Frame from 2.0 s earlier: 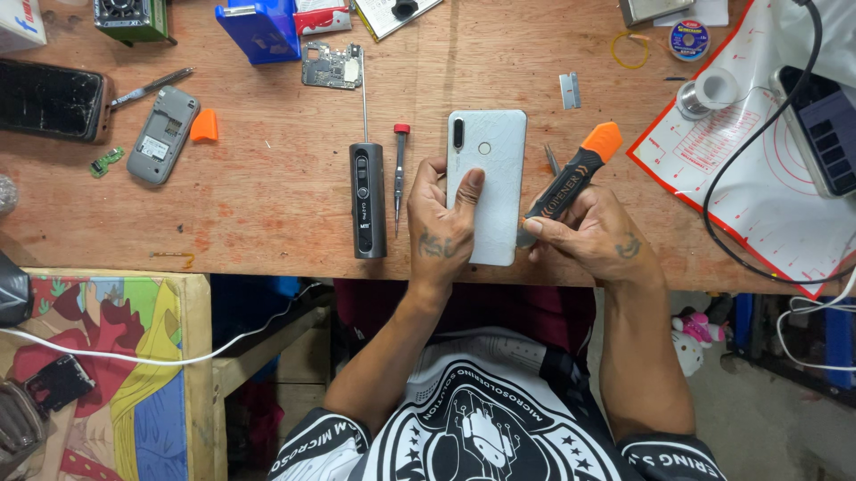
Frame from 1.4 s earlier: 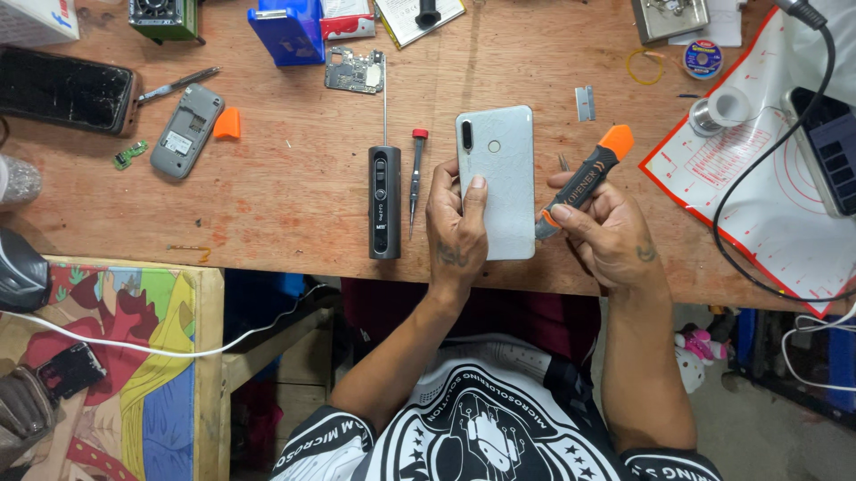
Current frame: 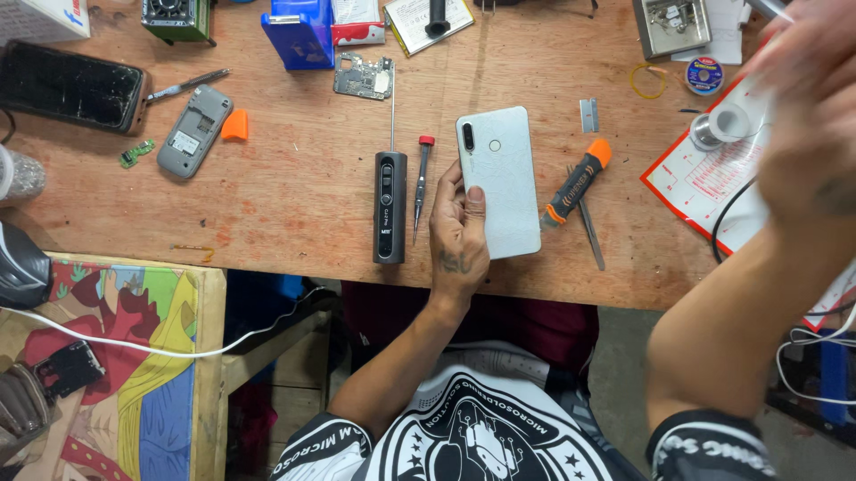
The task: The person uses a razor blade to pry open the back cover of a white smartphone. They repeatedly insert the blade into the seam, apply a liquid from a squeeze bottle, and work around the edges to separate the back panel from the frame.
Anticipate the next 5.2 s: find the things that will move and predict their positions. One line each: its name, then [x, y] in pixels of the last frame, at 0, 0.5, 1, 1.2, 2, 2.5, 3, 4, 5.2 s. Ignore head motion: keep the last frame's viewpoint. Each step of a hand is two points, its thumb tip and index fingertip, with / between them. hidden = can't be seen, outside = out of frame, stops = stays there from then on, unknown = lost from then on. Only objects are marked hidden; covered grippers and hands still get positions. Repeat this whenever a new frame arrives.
black and orange opener blade tool: [576, 183] [576, 183] [576, 183] [576, 183] [576, 183] [576, 183] [576, 183] [576, 183] [609, 197]
translucent squeeze bottle: hidden hidden hidden [728, 136] [625, 215] [623, 212] [662, 167] [651, 118] [651, 118]
right hand: [690, 113]/[727, 60] [613, 62]/[629, 1] [667, 116]/[721, 42] [660, 192]/[717, 127] [638, 224]/[624, 205] [642, 220]/[625, 202] [627, 182]/[674, 153] [582, 225]/[588, 217] [564, 223]/[611, 220]

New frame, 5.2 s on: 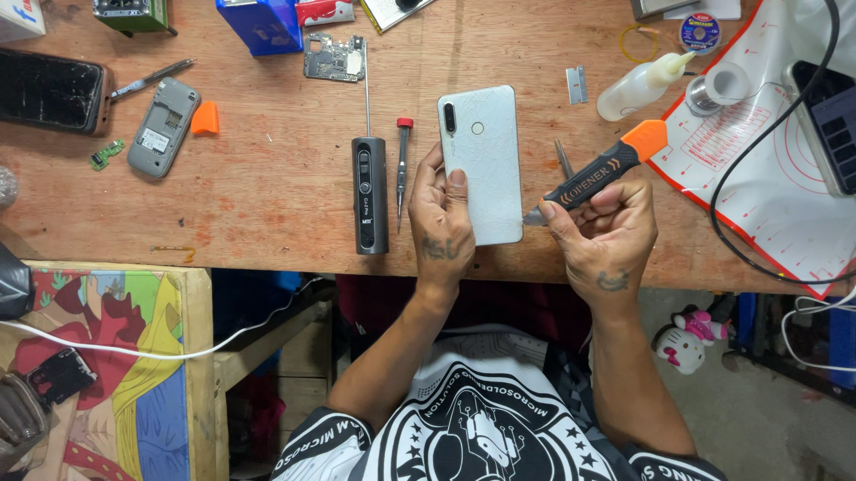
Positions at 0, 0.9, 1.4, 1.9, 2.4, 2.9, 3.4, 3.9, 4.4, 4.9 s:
white smartphone: [481, 166] [483, 168] [478, 161] [467, 160] [463, 158] [455, 158] [467, 161] stops
black and orange opener blade tool: [597, 174] [575, 169] [611, 183] [614, 217] [605, 228] [587, 234] [594, 189] [593, 183] [588, 183] [579, 180]
left hand: [461, 168]/[459, 141] [463, 167]/[457, 139] [456, 166]/[449, 137] [442, 172]/[434, 144] [441, 174]/[434, 147] [437, 175]/[429, 146] [444, 170]/[441, 142] [452, 170]/[447, 143] stops
right hand: [551, 203]/[600, 197] [543, 199]/[582, 182] [556, 200]/[588, 184] [555, 210]/[572, 212] [551, 214]/[585, 211] [539, 212]/[572, 214] [547, 208]/[557, 201] [544, 215]/[550, 213] [541, 221]/[552, 210] [536, 215]/[545, 209]

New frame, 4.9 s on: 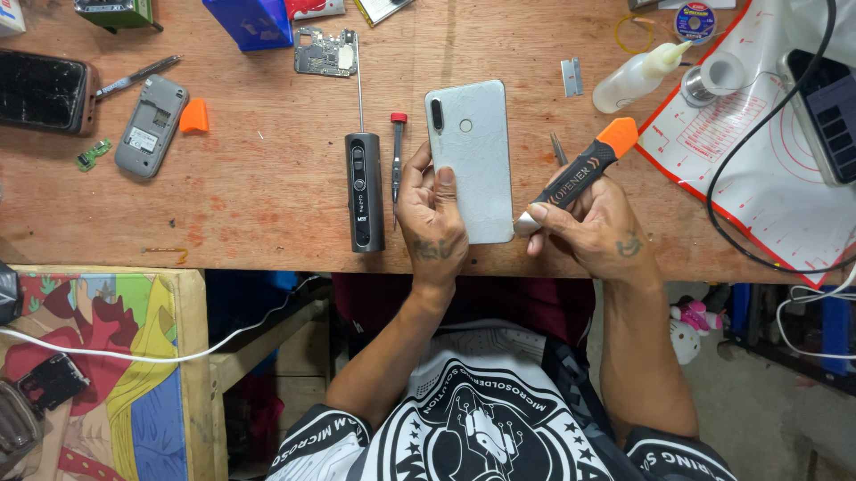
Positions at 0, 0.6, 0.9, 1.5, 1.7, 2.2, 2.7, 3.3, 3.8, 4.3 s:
white smartphone: [471, 162] [471, 161] [473, 160] [467, 160] [469, 158] [460, 157] [456, 154] [462, 150] [456, 143] [463, 140]
black and orange opener blade tool: [578, 176] [582, 178] [592, 185] [578, 185] [593, 191] [582, 196] [595, 213] [601, 207] [593, 216] [587, 210]
left hand: [452, 166]/[444, 139] [452, 166]/[442, 138] [453, 164]/[442, 137] [449, 166]/[437, 136] [449, 164]/[439, 136] [442, 166]/[429, 138] [439, 162]/[427, 135] [445, 160]/[429, 130] [486, 172]/[417, 130] [495, 173]/[429, 131]
right hand: [535, 212]/[543, 205] [538, 209]/[546, 208] [538, 214]/[548, 209] [538, 208]/[544, 209] [539, 215]/[550, 211] [542, 209]/[539, 220] [541, 217]/[556, 215] [547, 211]/[548, 214] [544, 208]/[551, 214] [557, 203]/[555, 209]

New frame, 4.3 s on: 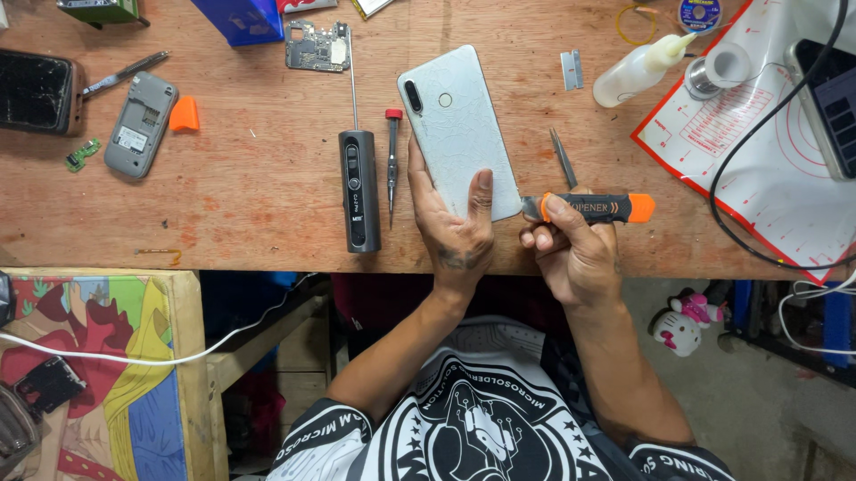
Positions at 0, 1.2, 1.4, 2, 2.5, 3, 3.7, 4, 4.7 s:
white smartphone: [460, 138] [466, 131] [470, 131] [461, 132] [465, 130] [457, 133] [477, 135] stops
black and orange opener blade tool: [588, 208] [601, 210] [586, 201] [599, 211] [602, 211] [601, 208] [605, 197] [613, 203] [618, 212]
left hand: [493, 172]/[424, 128] [494, 168]/[434, 117] [495, 169]/[438, 117] [491, 168]/[430, 117] [492, 171]/[437, 117] [488, 174]/[419, 122] [498, 176]/[445, 121] [498, 177]/[447, 120] [531, 183]/[453, 122]
right hand: [558, 201]/[555, 207] [559, 204]/[569, 204] [564, 199]/[569, 204] [560, 203]/[570, 208] [559, 216]/[575, 206] [559, 202]/[572, 206] [565, 198]/[573, 201] [563, 210]/[584, 197] [548, 217]/[579, 201]

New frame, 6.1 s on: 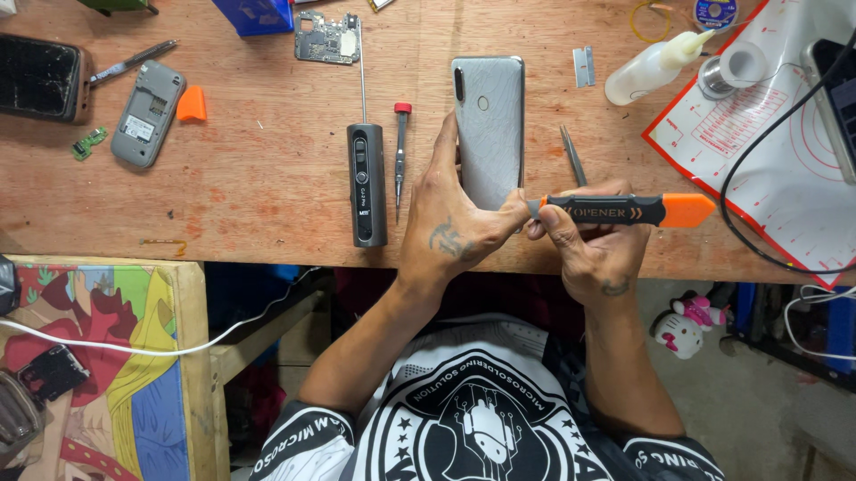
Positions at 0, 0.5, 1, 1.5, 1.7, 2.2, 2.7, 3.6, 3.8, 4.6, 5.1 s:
white smartphone: [488, 139] [489, 139] [479, 142] [469, 148] [469, 148] [470, 146] [469, 144] [462, 138] stops
black and orange opener blade tool: [618, 210] [636, 160] [620, 153] [602, 143] [602, 141] [599, 139] [602, 138] [602, 152] [598, 146] [589, 139] [590, 143]
left hand: [523, 195]/[468, 101] [517, 196]/[466, 106] [510, 194]/[453, 116] [500, 196]/[443, 128] [499, 196]/[442, 128] [503, 191]/[449, 130] [507, 189]/[447, 131] [502, 182]/[446, 131] [505, 183]/[443, 129] stops
right hand: [550, 205]/[571, 202] [562, 165]/[594, 143] [547, 163]/[574, 143] [530, 157]/[554, 137] [529, 155]/[552, 134] [528, 152]/[550, 129] [531, 144]/[554, 129] [530, 152]/[556, 136] [530, 145]/[556, 132] [533, 138]/[552, 122] [533, 144]/[553, 123]

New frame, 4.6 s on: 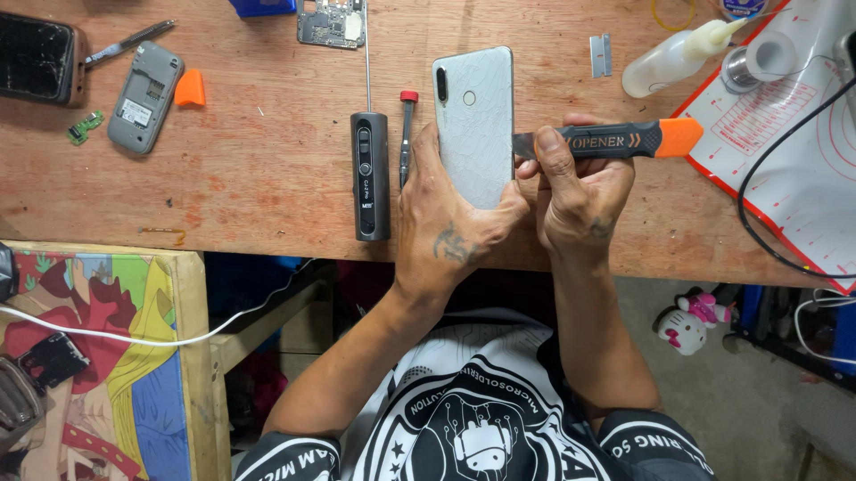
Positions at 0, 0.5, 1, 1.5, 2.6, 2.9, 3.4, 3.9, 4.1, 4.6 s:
white smartphone: [476, 136] [475, 136] [477, 138] [481, 143] [482, 145] [484, 147] [481, 148] [488, 154] [490, 155] [483, 163]
black and orange opener blade tool: [607, 140] [609, 144] [609, 149] [612, 134] [621, 127] [625, 120] [623, 122] [639, 120] [639, 117] [625, 120]
left hand: [514, 188]/[442, 120] [513, 185]/[447, 123] [511, 189]/[446, 121] [516, 191]/[441, 117] [515, 194]/[453, 120] [514, 202]/[448, 125] [512, 201]/[449, 125] [514, 211]/[448, 126] [516, 209]/[449, 131] [535, 153]/[466, 105]
right hand: [547, 137]/[568, 120] [547, 144]/[569, 121] [542, 144]/[566, 125] [548, 127]/[568, 114] [556, 121]/[574, 110] [556, 122]/[577, 101] [554, 118]/[575, 104] [562, 121]/[585, 105] [565, 116]/[586, 101] [550, 119]/[577, 104]

